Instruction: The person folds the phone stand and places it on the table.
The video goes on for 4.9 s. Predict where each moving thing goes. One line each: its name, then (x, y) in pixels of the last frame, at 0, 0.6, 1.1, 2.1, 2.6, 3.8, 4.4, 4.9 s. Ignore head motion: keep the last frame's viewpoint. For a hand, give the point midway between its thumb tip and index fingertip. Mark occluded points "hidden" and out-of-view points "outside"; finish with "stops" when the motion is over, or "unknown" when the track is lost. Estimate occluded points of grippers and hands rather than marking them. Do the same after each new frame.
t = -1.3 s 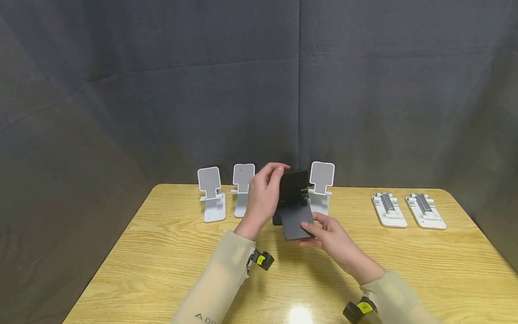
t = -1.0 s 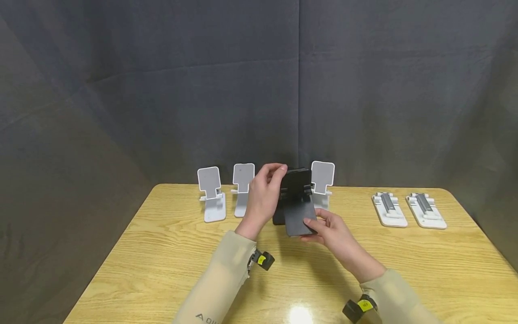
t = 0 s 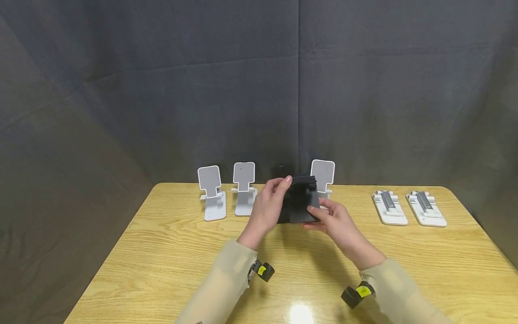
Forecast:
black folding phone stand: (303, 198) (307, 192) (308, 192) (308, 190) (310, 190) (362, 183) (357, 199) (356, 203)
left hand: (286, 178) (296, 191) (296, 190) (298, 196) (299, 202) (291, 200) (289, 199) (288, 197)
right hand: (306, 203) (309, 195) (316, 185) (310, 193) (312, 195) (361, 184) (357, 198) (358, 203)

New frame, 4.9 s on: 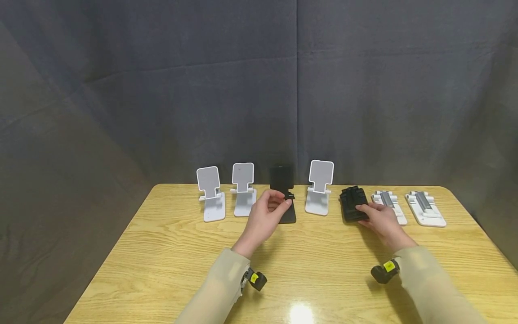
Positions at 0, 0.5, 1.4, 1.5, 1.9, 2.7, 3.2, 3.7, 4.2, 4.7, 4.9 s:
black folding phone stand: (355, 203) (354, 206) (348, 213) stops
white folding phone stand: (320, 188) (320, 188) (320, 188) (320, 188) (320, 188) (319, 189) (321, 183) (320, 173) (310, 168) (303, 169) (299, 172)
right hand: (357, 203) (360, 206) (347, 190) (344, 187) (332, 178) (323, 180) (325, 175) (324, 166) (318, 162) (311, 161) (309, 163)

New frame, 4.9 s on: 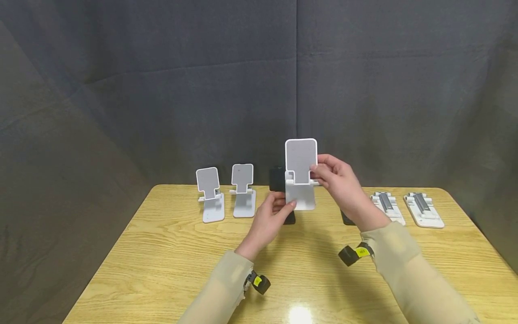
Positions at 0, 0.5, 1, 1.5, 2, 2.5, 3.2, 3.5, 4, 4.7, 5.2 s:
white folding phone stand: (300, 176) (296, 181) (295, 184) (299, 187) (300, 188) (302, 190) (304, 193) (305, 193) (305, 195) stops
left hand: (290, 196) (293, 196) (295, 197) (296, 202) (298, 203) (300, 205) stops
right hand: (308, 164) (304, 169) (303, 172) (303, 174) (301, 176) (302, 175) (303, 175) (303, 163) (309, 155) (306, 163) (306, 164)

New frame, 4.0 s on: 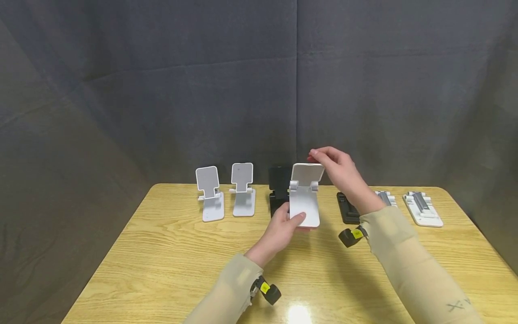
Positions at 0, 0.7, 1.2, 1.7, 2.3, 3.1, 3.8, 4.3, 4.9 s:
white folding phone stand: (304, 193) (302, 196) (302, 196) (299, 195) (298, 197) (296, 195) (296, 196) (298, 195) (315, 191)
left hand: (302, 207) (299, 207) (299, 206) (296, 201) (296, 200) (288, 188) (290, 193) (293, 196) (289, 192)
right hand: (309, 154) (306, 162) (306, 163) (305, 167) (307, 173) (303, 188) (300, 193) (302, 195) (317, 191)

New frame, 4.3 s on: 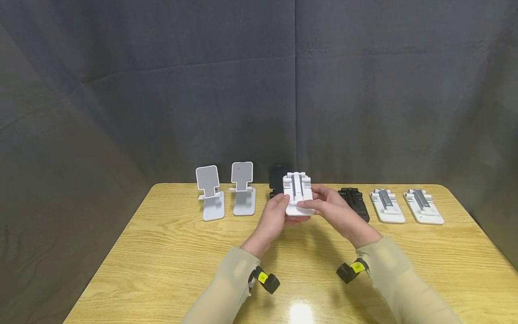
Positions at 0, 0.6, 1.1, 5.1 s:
white folding phone stand: (298, 193) (315, 189) (344, 187) (454, 257)
left hand: (293, 195) (289, 190) (282, 188) (272, 166)
right hand: (301, 193) (317, 190) (343, 188) unknown

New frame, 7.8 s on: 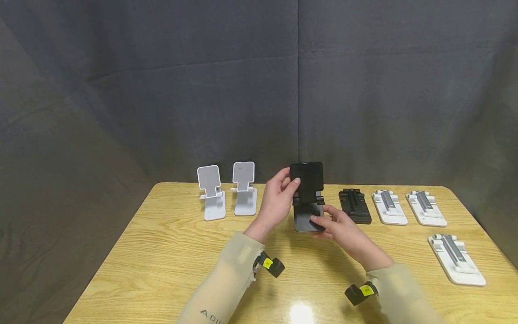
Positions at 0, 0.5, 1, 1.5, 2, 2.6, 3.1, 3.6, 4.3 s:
black folding phone stand: (308, 197) (304, 197) (302, 197) (300, 199) (297, 201) (297, 202) (301, 200) (302, 198) (307, 197)
left hand: (298, 173) (296, 175) (297, 177) (292, 177) (290, 177) (282, 166) (280, 166) (282, 167) (298, 190)
right hand: (311, 210) (307, 212) (305, 215) (302, 216) (300, 218) (301, 218) (305, 212) (306, 208) (311, 198)

